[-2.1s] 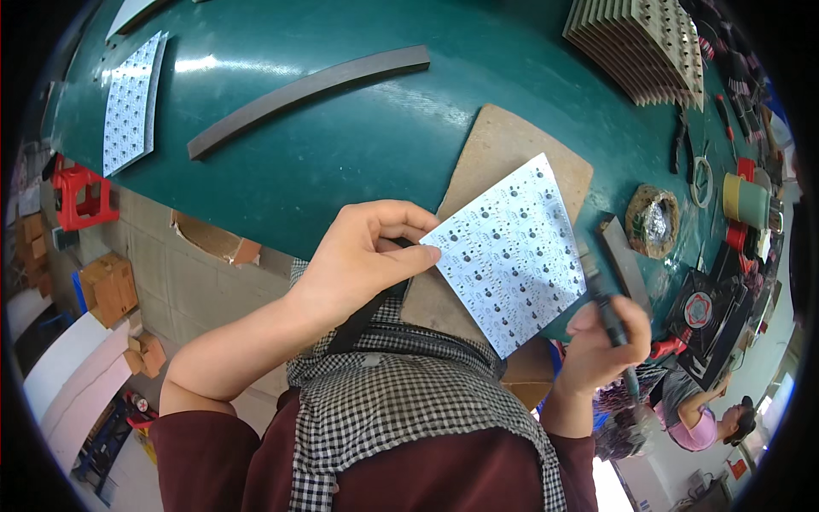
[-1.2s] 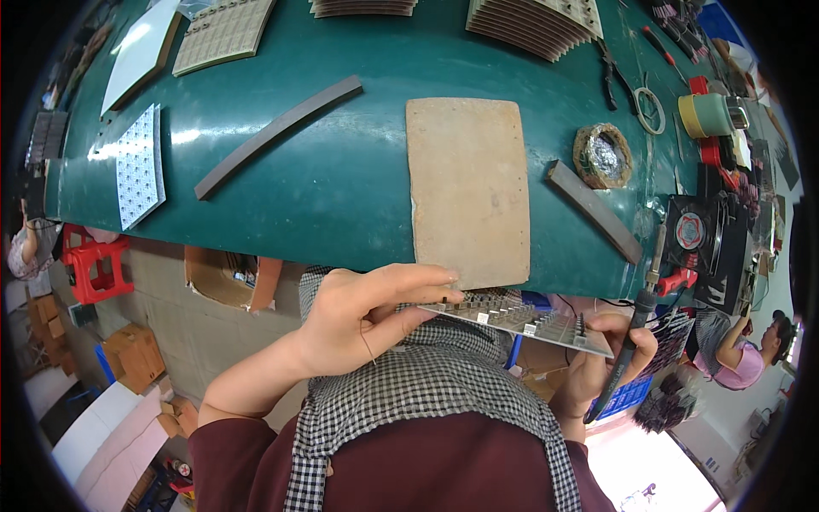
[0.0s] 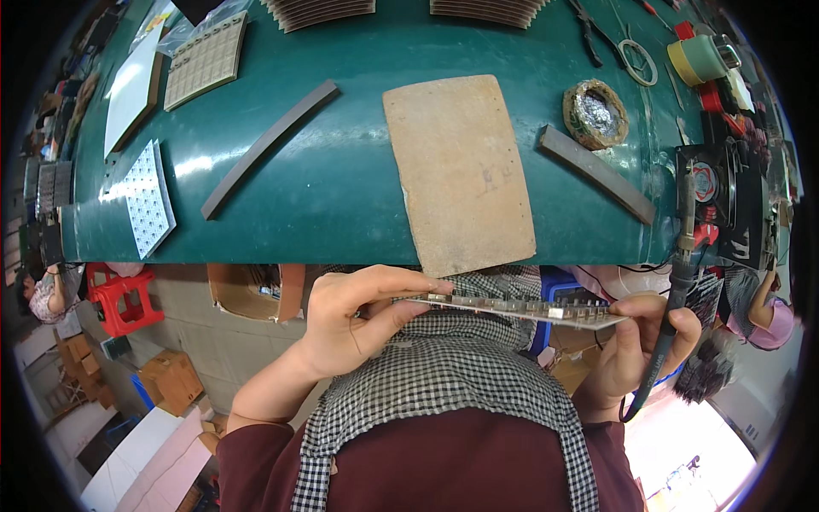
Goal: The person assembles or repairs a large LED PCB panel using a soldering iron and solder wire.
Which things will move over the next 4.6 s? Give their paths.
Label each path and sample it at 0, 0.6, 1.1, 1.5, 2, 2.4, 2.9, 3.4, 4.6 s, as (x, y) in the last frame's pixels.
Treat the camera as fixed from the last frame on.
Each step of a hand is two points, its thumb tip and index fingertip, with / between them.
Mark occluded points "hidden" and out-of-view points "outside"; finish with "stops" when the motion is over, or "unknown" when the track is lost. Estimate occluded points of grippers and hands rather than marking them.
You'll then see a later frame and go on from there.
white LED circuit board panel: (512, 310) (520, 313) (526, 230) (447, 175) (445, 185) (455, 187) (452, 179) (449, 181) (450, 170)
soldering iron: (678, 292) (662, 308) (660, 194) (473, 98) (641, 218) (576, 210) (551, 222) (580, 259) (577, 316)
thin piece of solder wire: (356, 340) (370, 360) hidden hidden hidden hidden hidden hidden hidden
left hand: (416, 304)/(433, 284) (394, 285)/(409, 280) (428, 290)/(430, 256) (356, 208)/(349, 169) (393, 242)/(390, 221) (410, 246)/(405, 248) (391, 228)/(383, 239) (399, 276)/(402, 282) (481, 260)/(483, 246)
right hand: (622, 320)/(675, 299) (604, 321)/(652, 329) (599, 209)/(634, 198) (456, 111)/(438, 91) (604, 211)/(617, 191) (549, 223)/(552, 206) (520, 235)/(521, 216) (530, 264)/(543, 257) (585, 327)/(586, 306)

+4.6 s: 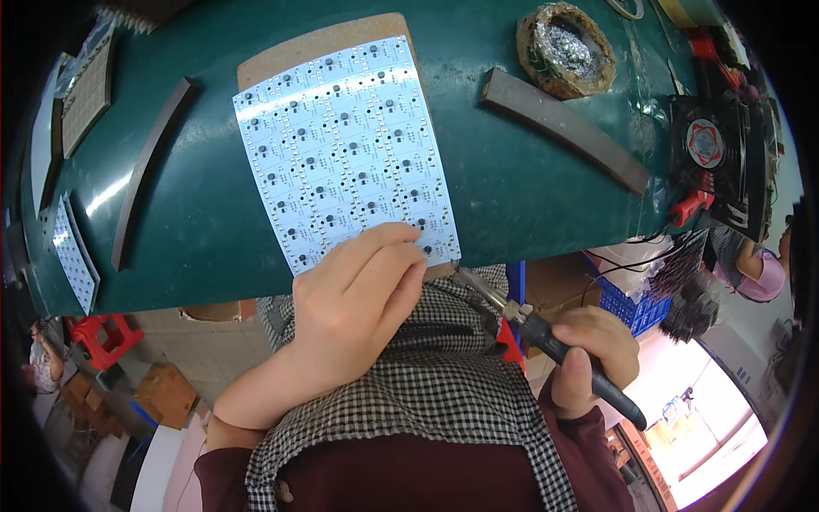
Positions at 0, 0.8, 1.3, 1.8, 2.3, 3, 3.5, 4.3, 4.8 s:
white LED circuit board panel: (348, 156) (349, 163) (350, 163) (347, 164) (336, 178) (346, 261) (352, 240) (352, 233) (355, 232)
soldering iron: (548, 339) (541, 332) (541, 331) (576, 331) (395, 46) (610, 306) (487, 294) (415, 248) (408, 238)
thin piece of solder wire: hidden (430, 251) (431, 251) hidden hidden hidden hidden (294, 186) (296, 185)
left hand: (413, 270)/(411, 255) (417, 267)/(414, 251) (416, 265)/(415, 253) (412, 270)/(407, 257) (359, 280)/(362, 264) (303, 175)/(326, 140) (245, 179)/(247, 177) (280, 201)/(270, 195) (280, 200)/(274, 194)
right hand: (558, 355)/(559, 325) (549, 336)/(549, 314) (548, 334)/(549, 312) (589, 366)/(584, 314) (365, 50)/(357, 24) (556, 323)/(584, 295) (494, 368)/(509, 277) (405, 255)/(410, 215) (396, 244)/(403, 209)

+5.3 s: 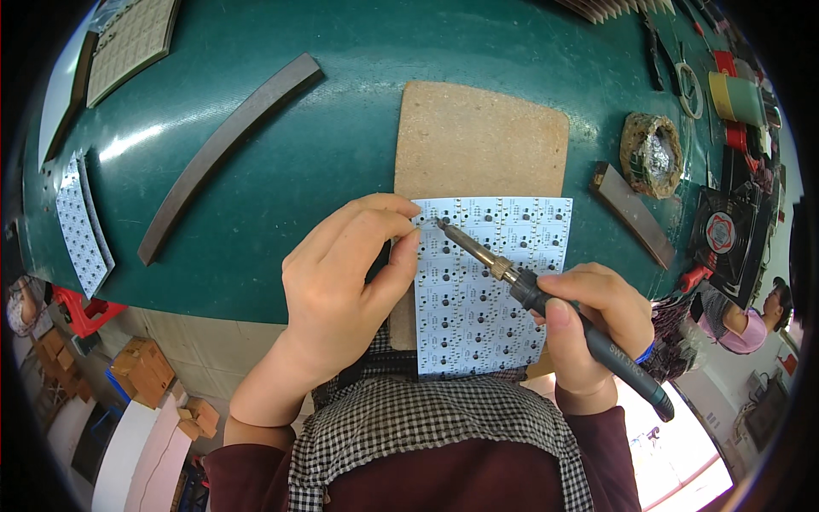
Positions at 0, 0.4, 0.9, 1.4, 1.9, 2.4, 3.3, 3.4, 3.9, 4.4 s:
white LED circuit board panel: (488, 287) (488, 287) (487, 287) (487, 287) (487, 288) (486, 288) (484, 290) (484, 290) (479, 289) (500, 315)
soldering iron: (548, 305) (547, 304) (553, 318) (548, 311) (554, 312) (550, 307) (626, 299) (620, 295) (605, 313) (630, 343)
thin piece of solder wire: (426, 224) (426, 223) (424, 223) (426, 224) (424, 226) (427, 224) (374, 222) (379, 256) (380, 264) (391, 286)
right hand: (534, 306)/(547, 280) (531, 306)/(545, 279) (534, 321)/(553, 288) (528, 313)/(545, 279) (535, 313)/(551, 283) (535, 307)/(547, 279) (587, 320)/(602, 279) (584, 316)/(599, 279) (546, 303)/(579, 295) (554, 342)/(608, 349)

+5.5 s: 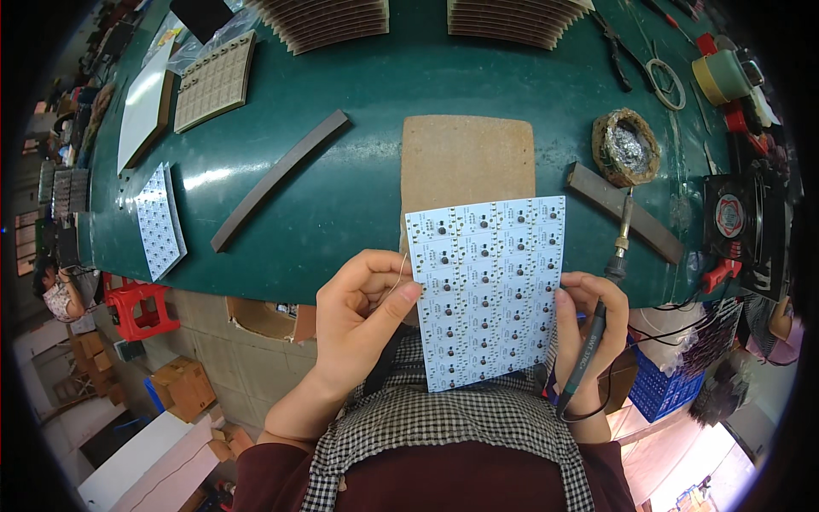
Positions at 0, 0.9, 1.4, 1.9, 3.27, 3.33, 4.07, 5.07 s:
white LED circuit board panel: (488, 293) (482, 266) (483, 262) (483, 265) stops
soldering iron: (608, 294) (614, 281) (511, 294) (502, 288) (497, 284) (499, 286) hidden (599, 274)
thin piece of solder wire: (401, 271) (401, 218) (426, 211) (428, 216) (428, 216) (428, 216) (427, 216) (401, 200)
left hand: (410, 285)/(412, 269) (382, 222)/(384, 224) (411, 220)/(410, 207) (409, 221)/(414, 210) (411, 223)/(416, 212) (411, 223)/(416, 212) (414, 224)/(413, 213) (406, 211)/(402, 200)
right hand: (563, 294)/(580, 275) (590, 320)/(598, 273) (506, 314)/(506, 276) (496, 304)/(495, 267) stops

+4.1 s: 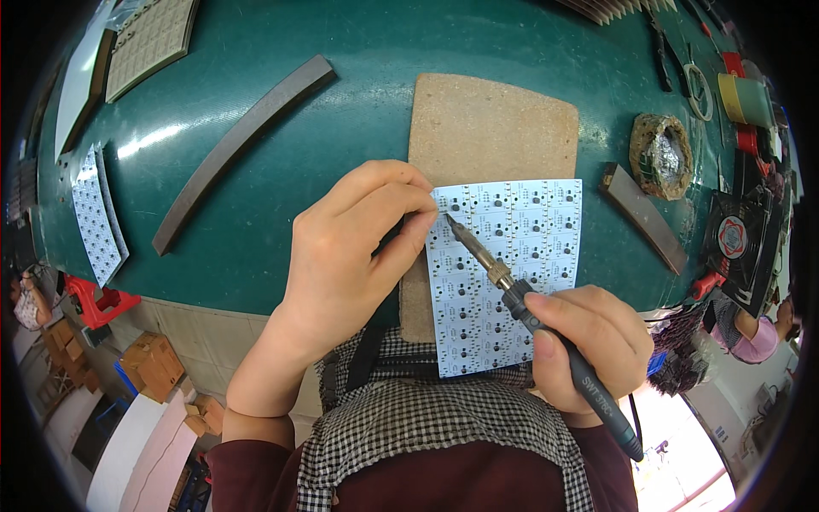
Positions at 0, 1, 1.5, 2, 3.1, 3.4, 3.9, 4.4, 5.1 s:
white LED circuit board panel: (503, 276) (502, 277) (502, 277) (515, 282) (494, 229) (491, 227) (493, 227) (489, 225) (485, 224)
soldering iron: hidden (632, 307) (636, 307) (618, 338) (684, 287) (663, 305) (647, 266) (633, 260) (628, 256)
thin piece of solder wire: (439, 211) (404, 188) (406, 132) (475, 151) hidden hidden hidden (559, 156) (558, 151)
left hand: (419, 219)/(420, 206) (410, 203)/(406, 188) (423, 125)/(424, 119) (484, 168)/(485, 148) (413, 242)/(388, 248) (328, 263)/(321, 272) (532, 163)/(536, 150) (541, 168)/(545, 157) (543, 165)/(543, 157)

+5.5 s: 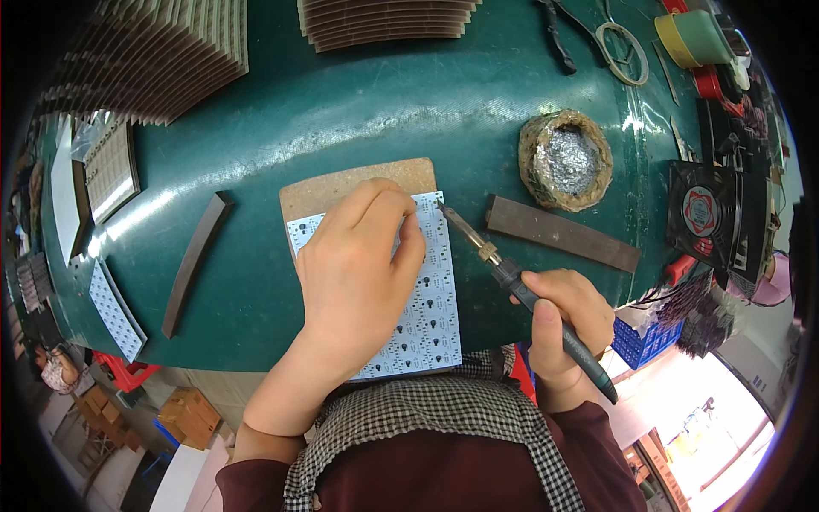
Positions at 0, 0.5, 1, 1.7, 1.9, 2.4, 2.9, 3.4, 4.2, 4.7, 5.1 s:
soldering iron: (525, 292) (530, 298) (521, 297) (540, 323) (524, 316) (517, 314) (523, 324) (531, 334) (511, 339) (518, 351) (512, 353)
thin piece of solder wire: (421, 209) (422, 211) (423, 213) (424, 222) (425, 224) (426, 230) hidden hidden (406, 253) (429, 273) (412, 275)
left hand: (409, 223)/(403, 217) (411, 226)/(406, 219) (413, 226)/(407, 217) (409, 253)/(408, 246) (411, 249)/(408, 245) (412, 246)/(413, 239) (414, 257)/(413, 244) (416, 279)/(411, 269) (421, 274)/(417, 264) (414, 291)/(417, 285) (416, 293)/(419, 285)
right hand: (527, 300)/(528, 277) (530, 300)/(532, 280) (524, 297)/(521, 277) (535, 354)/(547, 319) (529, 321)/(527, 300) (517, 320)/(519, 295) (529, 329)/(529, 307) (538, 338)/(537, 318) (517, 347)/(517, 328) (523, 358)/(523, 340) (520, 359)/(518, 345)

